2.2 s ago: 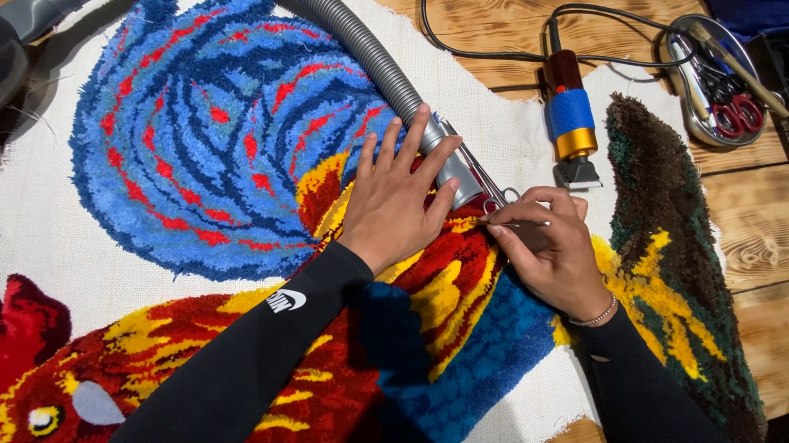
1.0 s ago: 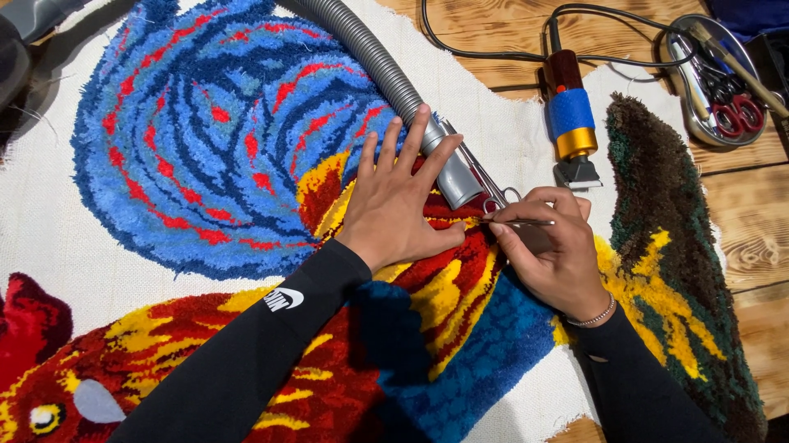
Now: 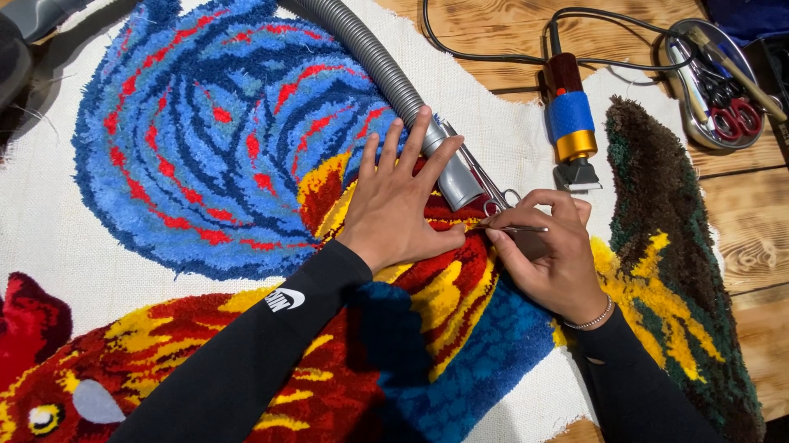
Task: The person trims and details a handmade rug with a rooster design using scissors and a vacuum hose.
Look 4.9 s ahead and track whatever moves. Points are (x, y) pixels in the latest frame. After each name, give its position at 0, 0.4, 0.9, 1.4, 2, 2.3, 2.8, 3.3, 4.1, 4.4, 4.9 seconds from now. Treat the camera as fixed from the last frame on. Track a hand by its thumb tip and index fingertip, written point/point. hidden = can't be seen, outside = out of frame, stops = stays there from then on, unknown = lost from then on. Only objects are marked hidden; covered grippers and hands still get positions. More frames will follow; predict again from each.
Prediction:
metal tweezers: (512, 228) (512, 226) (508, 228) (535, 220) (515, 227) (516, 227) (530, 221) (516, 224) (531, 221) (510, 228) (512, 226)
right hand: (493, 238)/(496, 224) (494, 235)/(495, 223) (491, 237)/(495, 222) (508, 225)/(518, 214) (494, 232)/(498, 226) (494, 232)/(502, 222) (505, 228)/(511, 218) (495, 230)/(497, 225) (507, 227)/(513, 218) (490, 236)/(494, 224) (491, 234)/(493, 223)

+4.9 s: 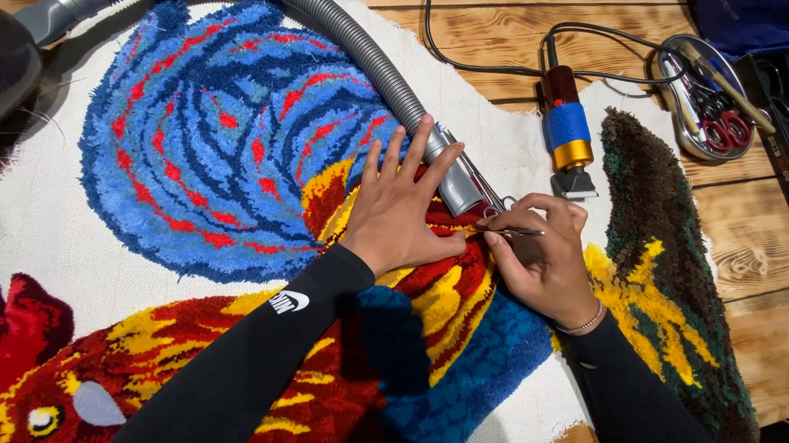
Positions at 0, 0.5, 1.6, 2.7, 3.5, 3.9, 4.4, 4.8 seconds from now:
metal tweezers: (510, 231) (534, 228) (509, 236) (517, 233) (539, 232) (510, 234) (525, 228) (512, 230)
right hand: (490, 238)/(492, 227) (509, 233)/(517, 223) (488, 242)/(490, 231) (495, 237)/(498, 228) (510, 232)/(515, 226) (491, 241)/(493, 229) (502, 233)/(507, 223) (492, 238)/(496, 228)

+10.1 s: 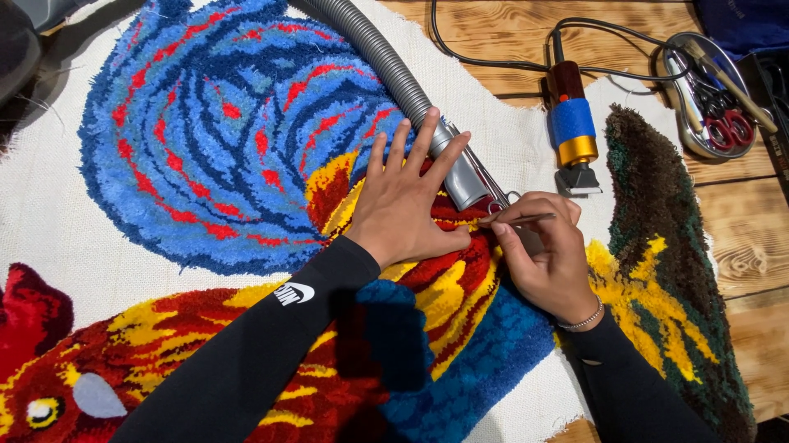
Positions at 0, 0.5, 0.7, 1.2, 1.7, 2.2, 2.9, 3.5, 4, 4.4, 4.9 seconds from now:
metal tweezers: (518, 220) (546, 216) (512, 229) (510, 224) (531, 221) (519, 220) (568, 222) (566, 234) (564, 246) stops
long silver scissors: (487, 178) (487, 178) (487, 178) (487, 178) (487, 178) (487, 178) (487, 178) (490, 173) (532, 227) (523, 228) (520, 227)
gray vacuum hose: (392, 73) (392, 73) (392, 73) (392, 73) (392, 73) (392, 73) (391, 65) (355, 44) (352, 30) (367, 32) (374, 34)
left hand: (467, 240)/(469, 133) (466, 240)/(468, 135) (466, 241)/(468, 134) (466, 241)/(468, 133) (467, 241)/(468, 134) (467, 241)/(469, 134) (469, 181)/(465, 143) (446, 170)/(386, 117) (438, 172)/(410, 144) (444, 173)/(417, 135) (444, 172)/(420, 132)
right hand: (496, 228)/(500, 221) (521, 219)/(532, 210) (493, 236)/(501, 228) (492, 232)/(500, 222) (509, 226)/(520, 217) (497, 226)/(503, 217) (547, 235)/(555, 226) (504, 206)/(516, 195) (565, 257)/(566, 224) (561, 251)/(558, 223) (558, 251)/(557, 226)

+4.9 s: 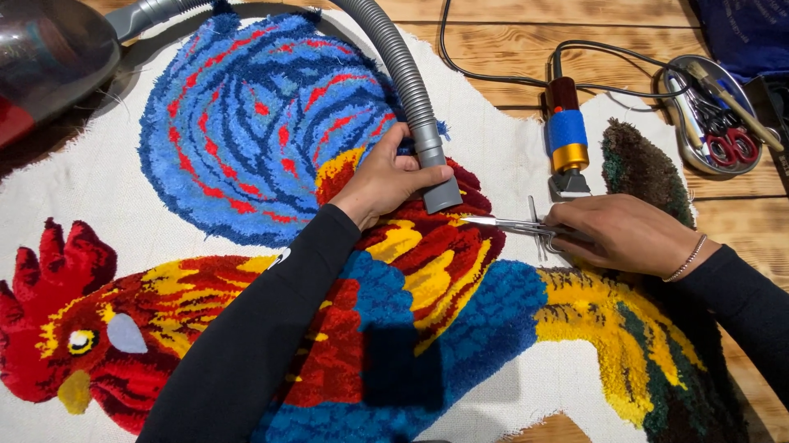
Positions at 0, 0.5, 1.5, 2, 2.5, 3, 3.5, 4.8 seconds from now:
long silver scissors: (515, 225) (520, 225) (519, 227) (515, 227) (514, 227) (535, 232) (519, 244) (523, 248)
gray vacuum hose: (392, 49) (392, 51) (394, 56) (390, 56) (388, 58) (377, 64) (385, 69) (395, 73)
right hand: (551, 251)/(552, 228) (559, 254)/(559, 223) (556, 252)/(554, 225) (554, 252)/(554, 225) (555, 252)/(556, 226) (569, 266)/(580, 239) (558, 271)/(571, 250) (562, 270)/(578, 258)

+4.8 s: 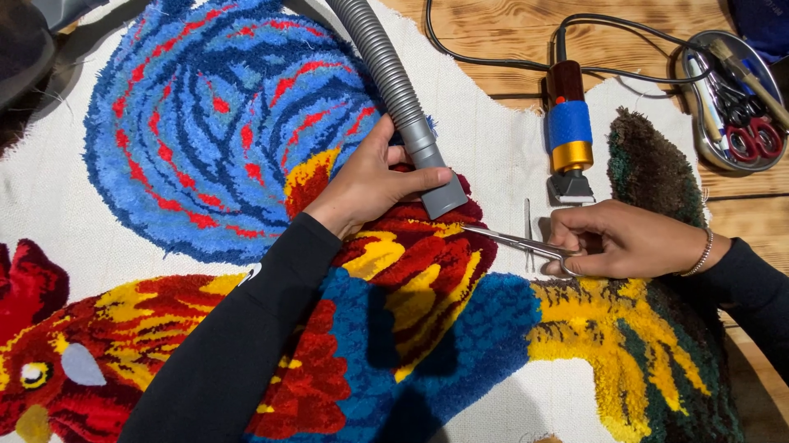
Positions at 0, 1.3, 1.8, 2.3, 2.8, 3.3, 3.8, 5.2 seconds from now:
left hand: (445, 174)/(426, 121) (440, 175)/(426, 129) (441, 174)/(426, 125) (442, 173)/(425, 124) (442, 173)/(427, 126) (439, 168)/(425, 126) (437, 162)/(429, 132) (425, 159)/(423, 130)
right hand: (564, 266)/(582, 254) (561, 263)/(579, 251) (564, 267)/(576, 251) (556, 261)/(576, 251) (553, 268)/(571, 248) (556, 269)/(571, 254) (554, 264)/(565, 247) (556, 267)/(563, 250)

